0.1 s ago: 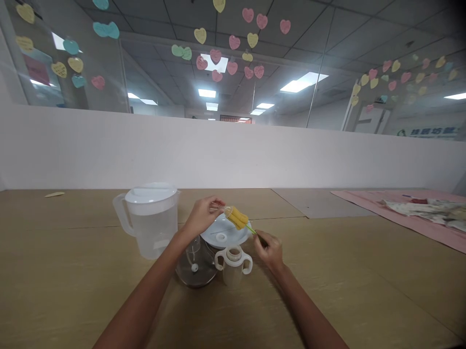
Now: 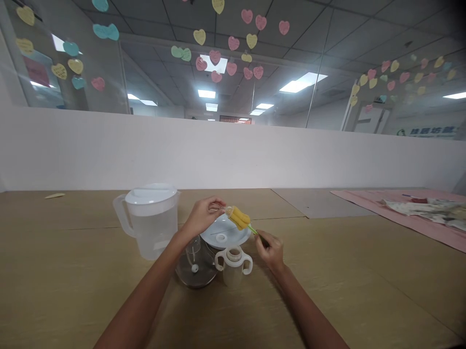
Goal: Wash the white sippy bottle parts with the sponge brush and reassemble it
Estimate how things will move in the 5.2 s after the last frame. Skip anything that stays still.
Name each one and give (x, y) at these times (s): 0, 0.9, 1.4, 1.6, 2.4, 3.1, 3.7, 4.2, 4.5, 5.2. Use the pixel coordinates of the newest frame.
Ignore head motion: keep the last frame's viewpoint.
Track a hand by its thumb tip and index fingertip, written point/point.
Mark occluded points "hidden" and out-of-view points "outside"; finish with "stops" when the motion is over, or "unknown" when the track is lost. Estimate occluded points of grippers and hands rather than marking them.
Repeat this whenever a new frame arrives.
white screw collar ring: (221, 237) (221, 237) (221, 237) (221, 237) (222, 236) (230, 221) (223, 211) (231, 214) (226, 214) (234, 218)
clear silicone nipple: (229, 210) (202, 263) (204, 260) (204, 259) stops
left hand: (225, 211)/(225, 207) (201, 254)/(205, 248) unknown
right hand: (258, 237)/(253, 235) (255, 235)/(254, 237) (255, 235)/(254, 239) (254, 235)/(254, 239) (254, 235)/(253, 238) (258, 235)/(256, 239) (257, 239)/(254, 242) (259, 236)/(256, 239) (258, 237)/(256, 240) (259, 240)/(256, 245)

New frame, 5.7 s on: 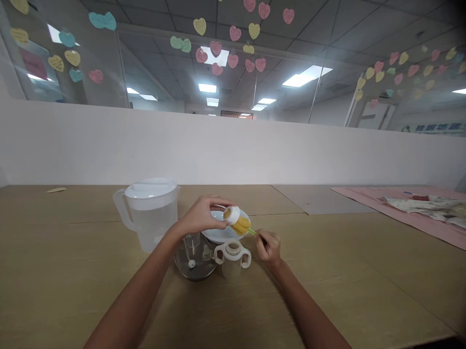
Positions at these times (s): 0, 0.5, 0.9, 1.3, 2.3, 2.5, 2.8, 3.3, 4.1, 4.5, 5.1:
yellow sponge brush with green handle: (249, 229) (248, 229) (253, 230) (255, 223) (250, 220) (250, 220) (249, 219) (255, 213) (239, 216) (230, 221) (235, 221)
sippy bottle with white handles: (232, 260) (232, 260) (232, 260) (232, 260) (232, 260) (232, 260) (232, 260) (236, 262) (207, 209) (215, 213) (209, 208)
white screw collar ring: (232, 215) (231, 221) (233, 217) (228, 202) (205, 254) (205, 256) stops
left hand: (228, 224)/(238, 208) (227, 230)/(238, 213) (228, 227)/(237, 210) (228, 213)/(228, 194) (208, 248)/(202, 246) (202, 252)/(200, 252) (204, 245)/(204, 243) (239, 273)/(243, 255) (215, 215)/(221, 201) (222, 221)/(233, 213) (217, 210)/(222, 210)
right hand: (258, 237)/(255, 243) (257, 235)/(255, 242) (260, 235)/(255, 240) (263, 233)/(259, 235) (259, 231)/(259, 237) (259, 231)/(259, 237) (260, 230)/(258, 235) (265, 229)/(260, 224) (255, 228)/(252, 226) (245, 232)/(245, 230) (252, 229)/(252, 229)

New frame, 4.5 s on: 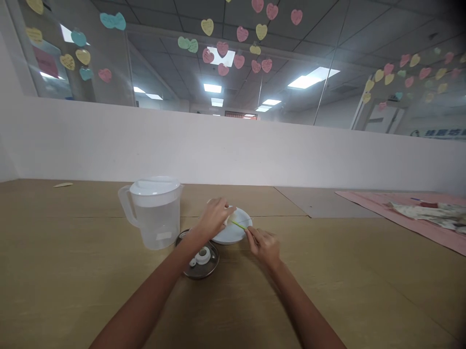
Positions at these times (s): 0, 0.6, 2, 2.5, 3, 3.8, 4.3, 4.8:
yellow sponge brush with green handle: (233, 221) (238, 221) (264, 232) (263, 230) stops
sippy bottle with white handles: (218, 212) (212, 208) (236, 263) stops
straw with white weight and disc: (192, 261) (192, 261) (192, 261) hidden hidden (217, 207) stops
thin wire straw brush: (226, 227) (226, 227) (226, 227) (226, 227) (225, 220) (242, 197) (244, 193) (244, 194)
left hand: (224, 221)/(236, 213) (220, 210)/(225, 210) (235, 243)/(234, 229) unknown
right hand: (248, 233)/(247, 231) (255, 230)/(254, 231) (264, 226)/(265, 232) (248, 217)/(250, 215) (222, 213)/(223, 219) (243, 182)/(239, 205) (245, 177)/(242, 206) (245, 179)/(242, 205)

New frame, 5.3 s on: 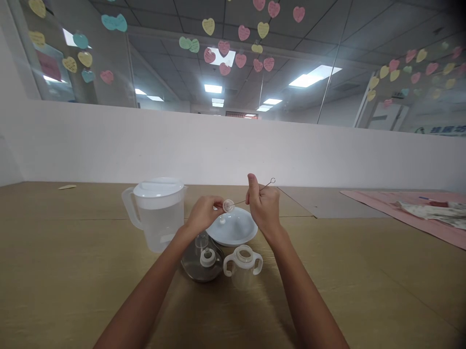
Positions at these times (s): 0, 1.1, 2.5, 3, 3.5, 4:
straw with white weight and disc: (224, 207) (228, 209) (230, 206) (233, 203) stops
left hand: (229, 209)/(229, 210) (234, 211)/(237, 214) (237, 211)/(241, 210) (239, 207)/(240, 207) (243, 210)/(245, 207) (240, 209)/(244, 212)
right hand: (249, 177)/(248, 207) (238, 185)/(235, 206) (237, 187)/(237, 204) (261, 178)/(271, 196) (286, 170)/(292, 192) (273, 173)/(272, 195)

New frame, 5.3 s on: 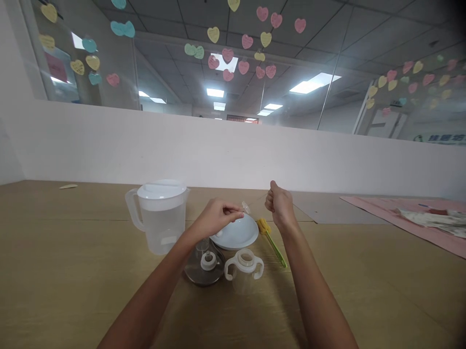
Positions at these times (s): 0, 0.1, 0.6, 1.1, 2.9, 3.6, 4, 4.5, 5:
white screw collar ring: (208, 261) (208, 261) (208, 261) (208, 261) (209, 262) (206, 245) (217, 234) (226, 213) (240, 206)
straw with white weight and disc: (237, 211) (238, 212) (237, 215) (230, 205) (234, 237) (250, 209) (240, 232) (241, 267) (241, 267)
thin wire straw brush: (259, 203) (260, 203) (261, 207) (288, 199) (230, 231) (230, 231) (230, 231) (230, 231) hidden
left hand: (244, 214)/(245, 216) (243, 215)/(244, 218) (242, 219)/(240, 227) (234, 208)/(235, 215) (211, 259)/(213, 254) (200, 239)/(205, 241) (212, 229)/(212, 232) (221, 211)/(219, 214) (232, 205)/(233, 207)
right hand: (272, 179)/(280, 196) (272, 180)/(280, 196) (274, 184)/(279, 197) (294, 199)/(296, 208) (238, 241)/(235, 240) (246, 202)/(244, 207) (239, 228)/(236, 232) (247, 226)/(237, 221) (235, 214)/(224, 200)

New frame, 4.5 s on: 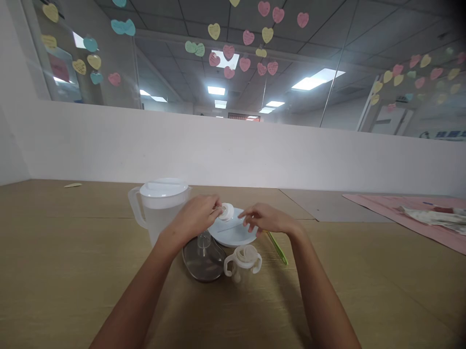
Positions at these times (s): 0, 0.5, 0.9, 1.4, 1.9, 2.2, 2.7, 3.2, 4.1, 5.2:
white screw collar ring: (226, 211) (240, 205) (241, 210) (258, 212) (260, 229) (258, 243) (246, 251) (243, 254) (240, 250) (240, 245)
left hand: (221, 209)/(219, 212) (232, 204)/(233, 205) (232, 214)/(232, 209) (256, 229)/(256, 221) (248, 255)/(246, 254) (245, 256)/(245, 243) (238, 263)/(241, 239) (237, 273)/(236, 256) (233, 266)/(238, 246) (203, 237)/(205, 228)
right hand: (247, 224)/(237, 219) (235, 212)/(224, 198) (236, 209)/(229, 205) (249, 197)/(253, 201) (250, 220)/(258, 222) (254, 237)/(259, 236) (248, 244)/(249, 242) (250, 244)/(239, 248) (239, 236)/(244, 238) (236, 246)/(244, 240)

